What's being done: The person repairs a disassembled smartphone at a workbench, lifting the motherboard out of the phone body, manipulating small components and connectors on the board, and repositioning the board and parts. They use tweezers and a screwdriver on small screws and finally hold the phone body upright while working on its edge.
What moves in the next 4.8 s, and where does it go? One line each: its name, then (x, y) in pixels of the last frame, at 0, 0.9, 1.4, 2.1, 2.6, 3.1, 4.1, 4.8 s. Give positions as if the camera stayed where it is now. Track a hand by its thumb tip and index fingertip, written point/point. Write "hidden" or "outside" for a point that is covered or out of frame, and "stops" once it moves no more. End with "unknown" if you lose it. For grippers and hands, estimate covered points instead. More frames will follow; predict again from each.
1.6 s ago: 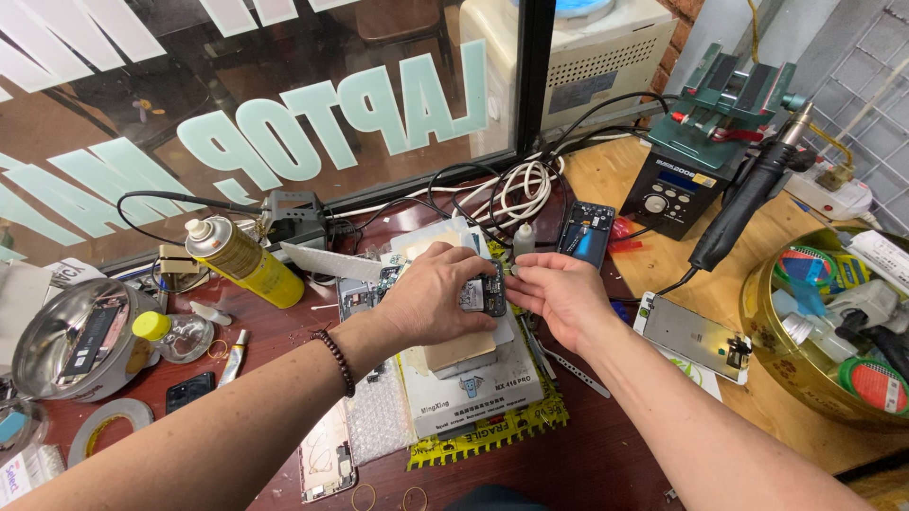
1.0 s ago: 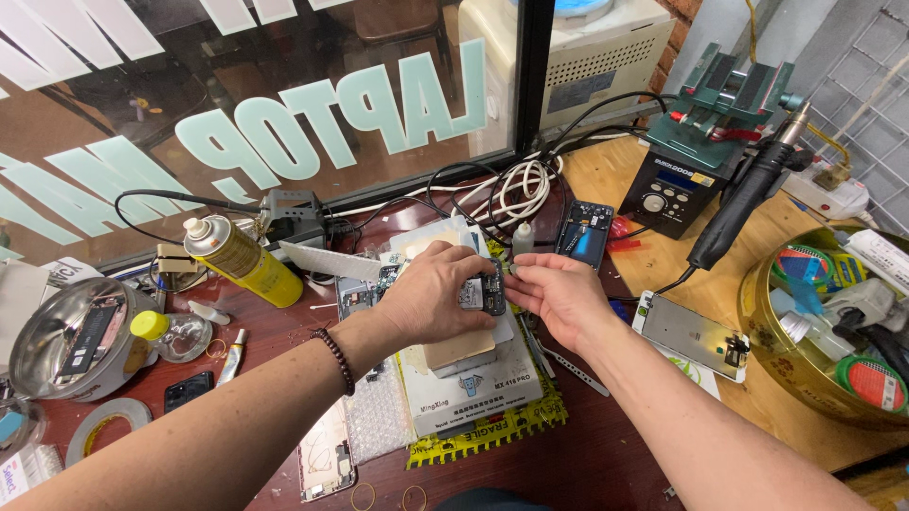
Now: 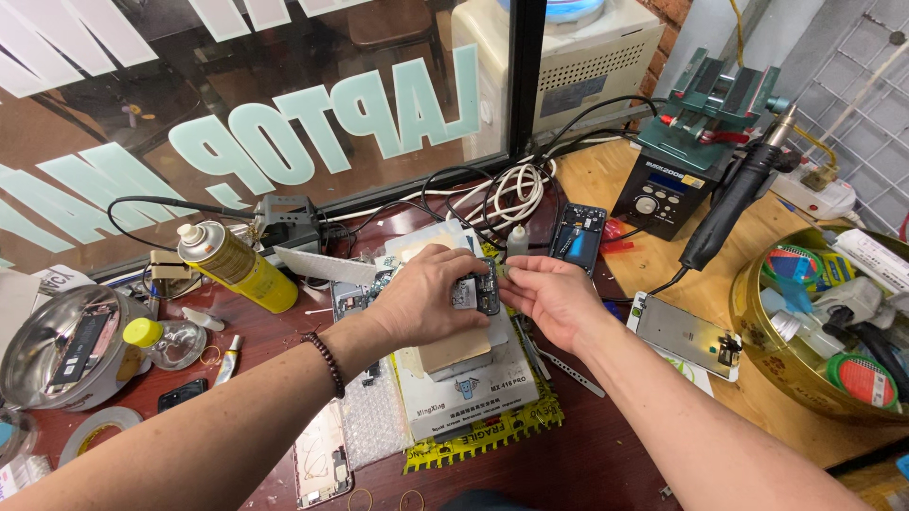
phone motherboard with cameras and metal shields: (385, 274) (385, 274) (385, 274) (385, 274) (385, 274) (385, 274) hidden (404, 262)
left hand: (481, 325)/(484, 272) (478, 320)/(475, 263) (480, 325)/(478, 266) (490, 336)/(489, 277) (494, 337)/(494, 279) (494, 334)/(494, 277) (492, 332)/(491, 238) (393, 282)/(401, 263)
right hand: (515, 268)/(510, 261) (503, 250)/(500, 244) (503, 255)/(501, 250) (510, 268)/(509, 263) (521, 269)/(519, 266) (526, 269)/(523, 268) (539, 281)/(534, 277) (510, 270)/(506, 268)

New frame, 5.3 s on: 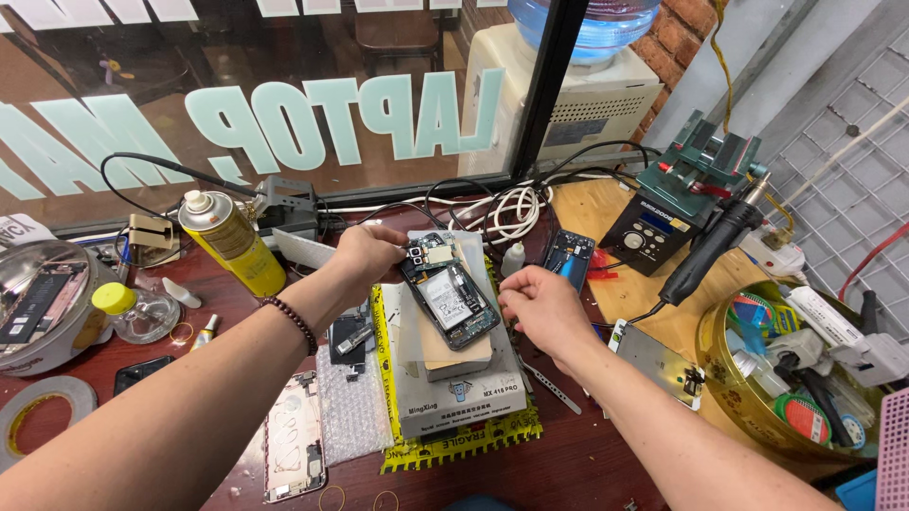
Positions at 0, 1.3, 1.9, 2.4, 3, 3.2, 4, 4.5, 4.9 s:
black opened smartphone body with battery: (447, 292) (448, 286) (450, 298) (452, 297) (449, 293) (443, 293) (443, 293) (446, 284) (469, 273)
phone motherboard with cameras and metal shields: (433, 254) (428, 257) (436, 252) (441, 252) (524, 231) (571, 252) (550, 290) stops
left hand: (404, 251)/(409, 245) (471, 324)/(452, 309) (423, 256)/(415, 266) (424, 264)/(417, 272) (410, 267)/(404, 271) (401, 280)/(397, 285) (411, 304)/(408, 313) (436, 290)/(435, 300) (465, 295)/(483, 248)
right hand: (504, 294)/(502, 292) (499, 294)/(494, 289) (491, 258)/(475, 251) (467, 244)/(467, 256) (550, 227)/(555, 235) (591, 249)/(595, 256) (535, 258)/(527, 259) (480, 296)/(480, 297) (509, 248)/(503, 250)

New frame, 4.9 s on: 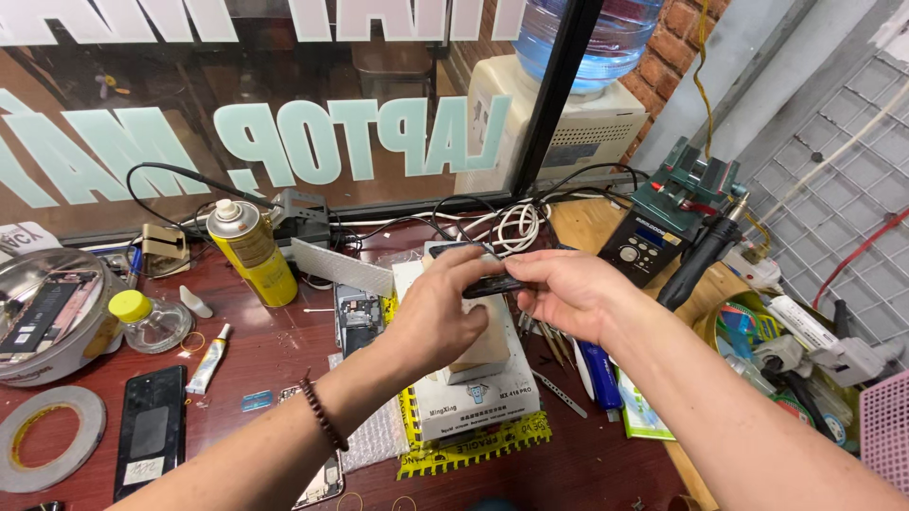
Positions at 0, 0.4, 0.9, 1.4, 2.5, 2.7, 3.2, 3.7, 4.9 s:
black opened smartphone body with battery: (483, 281) (484, 270) (478, 273) (467, 270) (466, 266) (467, 266) (466, 262) (465, 262) (469, 269)
small thin metal pry tool: hidden (530, 234) (505, 225) (503, 220) (495, 213) (493, 212) (485, 207) (491, 209) (497, 220)
left hand: (476, 303)/(494, 258) (489, 279)/(492, 264) (491, 259)/(493, 260) (481, 246)/(484, 241) (482, 235)/(490, 228) (482, 233)/(488, 225) (485, 222)/(486, 218) (485, 225)/(486, 221) (488, 239)/(490, 236)
right hand: (515, 260)/(508, 263) (535, 231)/(529, 230) (516, 220)/(510, 217) (511, 209)/(501, 193) (504, 203)/(498, 197) (500, 203)/(495, 198) (492, 202)/(490, 195) (494, 203)/(496, 201) (508, 211)/(504, 205)

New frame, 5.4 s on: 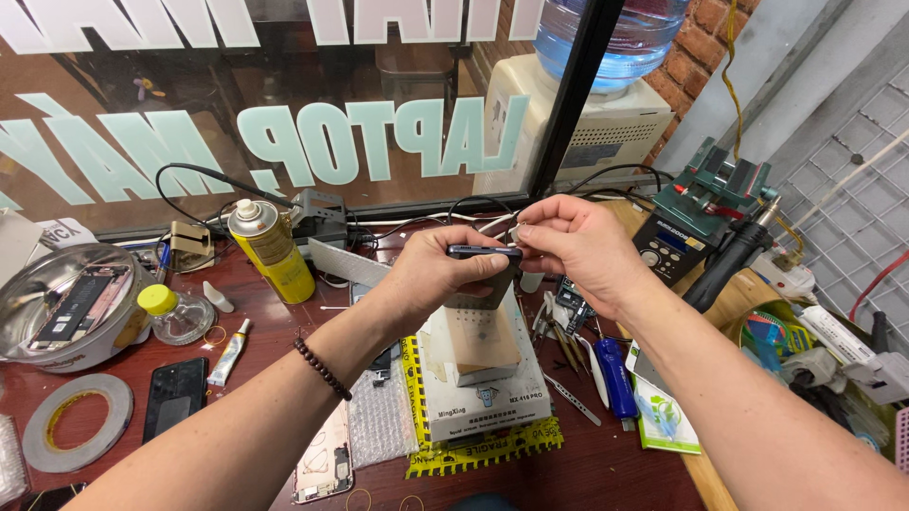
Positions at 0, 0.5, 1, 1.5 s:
black opened smartphone body with battery: (481, 278) (475, 261) (467, 262) (462, 264)
small thin metal pry tool: (513, 237) (555, 268) hidden hidden
left hand: (501, 262)/(503, 257) (493, 230)/(495, 223) (482, 220)/(479, 224) (475, 222)/(471, 225)
right hand: (527, 227)/(523, 221) (563, 260)/(562, 263) (545, 357)/(542, 350) (493, 279)/(496, 284)

